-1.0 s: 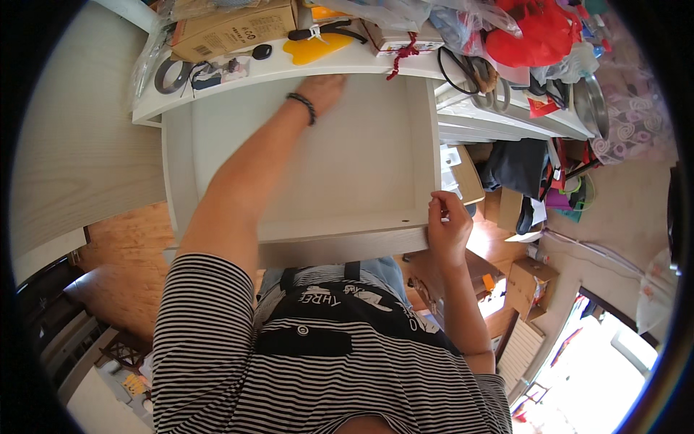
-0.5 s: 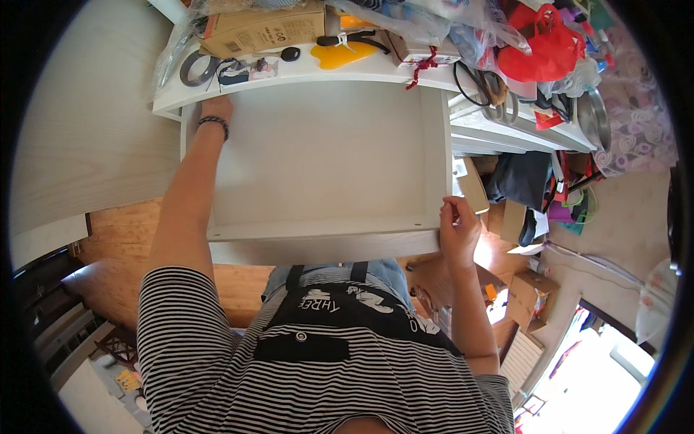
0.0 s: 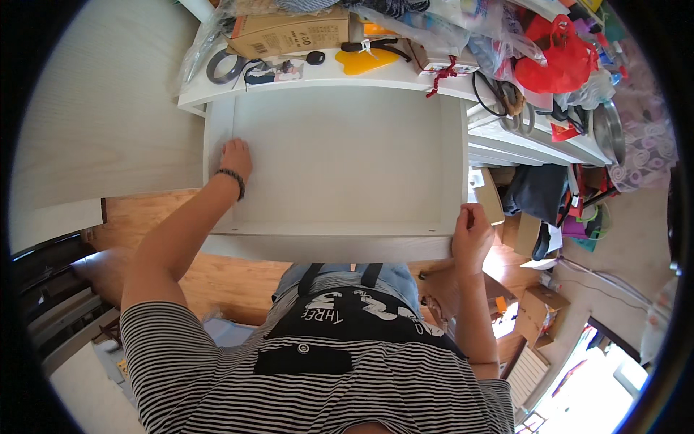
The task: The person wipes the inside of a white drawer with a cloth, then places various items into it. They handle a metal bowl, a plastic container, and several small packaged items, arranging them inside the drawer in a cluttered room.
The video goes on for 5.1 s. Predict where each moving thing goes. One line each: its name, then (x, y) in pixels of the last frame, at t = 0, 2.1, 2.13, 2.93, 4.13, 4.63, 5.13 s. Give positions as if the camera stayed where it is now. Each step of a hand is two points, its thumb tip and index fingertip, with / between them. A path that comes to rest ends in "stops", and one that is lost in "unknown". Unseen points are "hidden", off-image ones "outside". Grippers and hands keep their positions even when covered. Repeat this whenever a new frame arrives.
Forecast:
small purple and white cloth: hidden (342, 218) (350, 217) (346, 139) (617, 148) (587, 113) (598, 129)
left hand: (237, 163)/(234, 156) (334, 216)/(335, 210) (343, 216)/(345, 209) (347, 142)/(348, 137) (589, 200)/(617, 177) (519, 207)/(529, 189) (511, 197)/(519, 183)
right hand: (466, 211)/(465, 209) (471, 214)/(469, 211) (471, 213)/(469, 210) (468, 213)/(469, 210) (619, 156)/(619, 145) (586, 120)/(588, 113) (605, 121)/(606, 120)

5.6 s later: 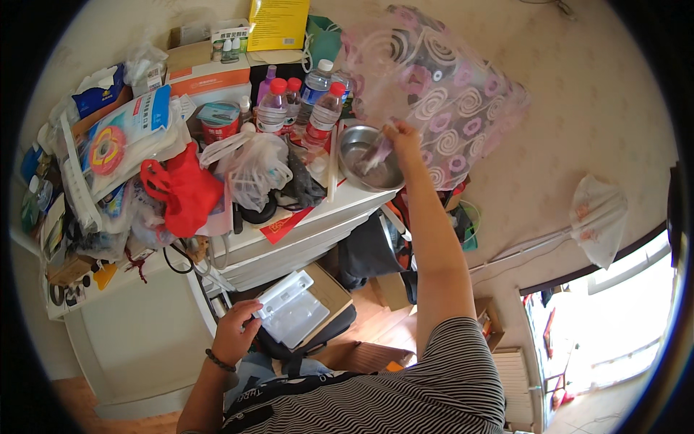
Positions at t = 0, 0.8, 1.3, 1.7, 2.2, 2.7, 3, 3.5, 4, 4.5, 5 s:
small purple and white cloth: (378, 152) (377, 148) (368, 165) (376, 159) (384, 141) (375, 155) (367, 149) (373, 151) (367, 154) (374, 142) (385, 141)
left hand: (258, 322)/(260, 307) (257, 323)/(259, 309) (261, 322)/(262, 308) (328, 228)/(331, 206) (368, 155)/(366, 150) (373, 146)/(375, 142) (370, 129)/(376, 136) (375, 134)/(378, 142) (376, 138)/(375, 138) (376, 139)/(374, 146) (388, 121)/(390, 135)
right hand: (383, 126)/(387, 131) (386, 120)/(389, 119) (364, 148)/(367, 146) (380, 146)/(379, 141) (407, 138)/(406, 134) (377, 147)/(369, 143) (374, 140)/(370, 136) (371, 155)/(377, 152) (373, 156)/(374, 151) (387, 159)/(386, 154) (379, 150)/(381, 143)

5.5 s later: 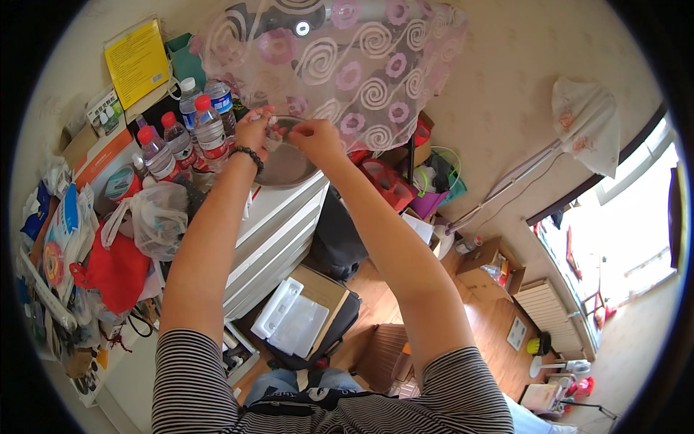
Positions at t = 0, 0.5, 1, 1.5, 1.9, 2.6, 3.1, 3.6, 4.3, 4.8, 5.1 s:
small purple and white cloth: (273, 133) (282, 115) (292, 108) (285, 130) (269, 342) (186, 428) (167, 372) (142, 366) (203, 391) (170, 372) (176, 378)
left hand: (270, 109)/(273, 106) (287, 100)/(288, 116) (280, 76)/(292, 93) (283, 102)/(290, 89) (269, 337)/(262, 312) outside (155, 433)/(145, 424) outside outside stops
right hand: (289, 136)/(293, 136) (288, 136)/(287, 132) (282, 118)/(289, 93) (295, 122)/(297, 112) (270, 312)/(272, 313) (189, 387)/(181, 379) (181, 385)/(170, 365) (128, 377)/(120, 358) (220, 389)/(216, 392) (182, 378)/(173, 374) (174, 378)/(170, 370)

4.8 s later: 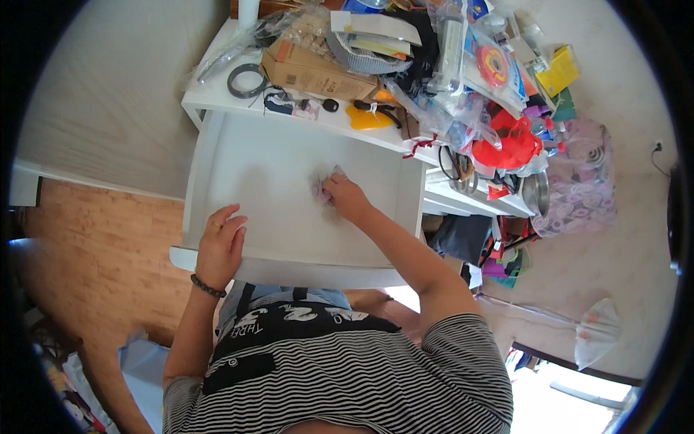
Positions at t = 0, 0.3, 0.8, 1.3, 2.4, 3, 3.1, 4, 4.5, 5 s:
small purple and white cloth: (326, 187) (364, 205) (363, 240) (368, 231) (310, 181) (332, 207) (329, 209) (225, 135) (283, 242) (336, 205)
left hand: (241, 229)/(243, 220) (241, 230)/(244, 222) (240, 229)/(244, 222) (238, 231)/(243, 222) (233, 224)/(239, 216) (232, 223)/(237, 214) (231, 223)/(237, 214) (182, 222)/(192, 207) (192, 216)/(202, 204) (274, 231)/(273, 201)
right hand: (334, 203)/(326, 190) (367, 205)/(362, 194) (379, 234)/(374, 220) (376, 235)/(373, 227) (309, 183)/(311, 175) (343, 210)/(339, 189) (341, 214)/(335, 194) (234, 138)/(229, 133) (294, 250)/(294, 248) (338, 217)/(339, 201)

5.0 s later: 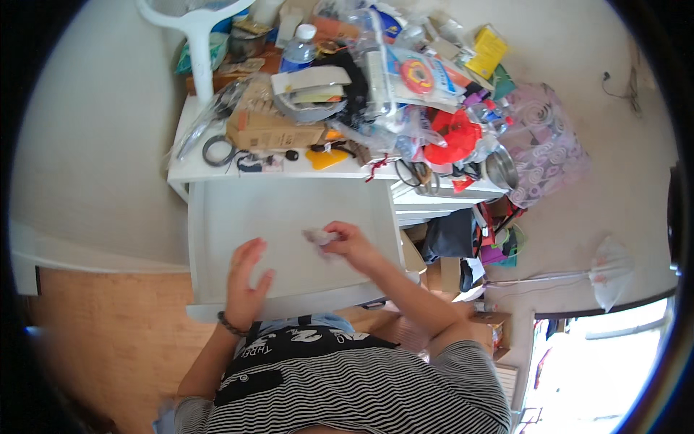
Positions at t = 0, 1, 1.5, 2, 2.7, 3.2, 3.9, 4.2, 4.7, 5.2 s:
small purple and white cloth: (320, 239) (379, 230) (398, 261) (421, 266) (414, 266) (410, 266) stops
left hand: (272, 272)/(265, 247) (392, 286)/(394, 249) (395, 271)/(402, 254) (422, 271)/(423, 266) (448, 284)/(455, 275) (516, 388)/(526, 386) stops
right hand: (324, 248)/(321, 235) (388, 217)/(370, 219) (400, 236)/(389, 238) (419, 242)/(409, 249) (425, 246)/(412, 248) (423, 244)/(409, 252) stops

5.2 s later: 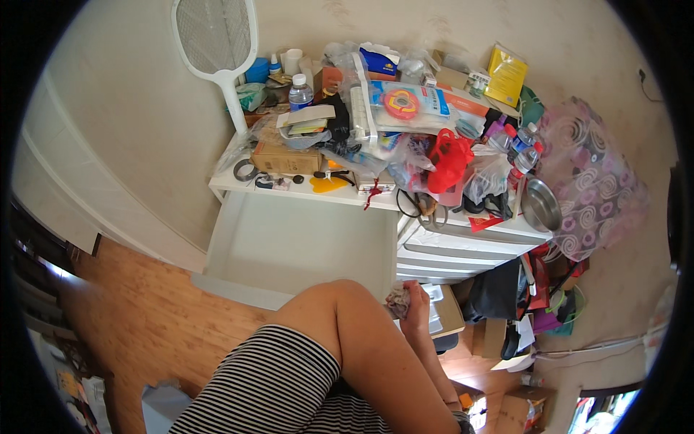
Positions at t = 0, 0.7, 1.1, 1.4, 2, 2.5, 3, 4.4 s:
small purple and white cloth: (397, 302) (398, 300) (398, 300) (403, 308) (411, 322) (414, 314) (410, 294) (374, 284)
left hand: outside outside outside (445, 300)/(453, 289) (357, 200)/(357, 199) (314, 198)/(315, 201) (263, 197)/(267, 202) (170, 312)/(170, 311)
right hand: (416, 281)/(401, 287) (415, 282)/(398, 287) (416, 282)/(400, 286) (437, 290)/(425, 293) (426, 304)/(413, 308) (427, 296)/(418, 299) (424, 278)/(414, 283) (385, 264)/(376, 270)

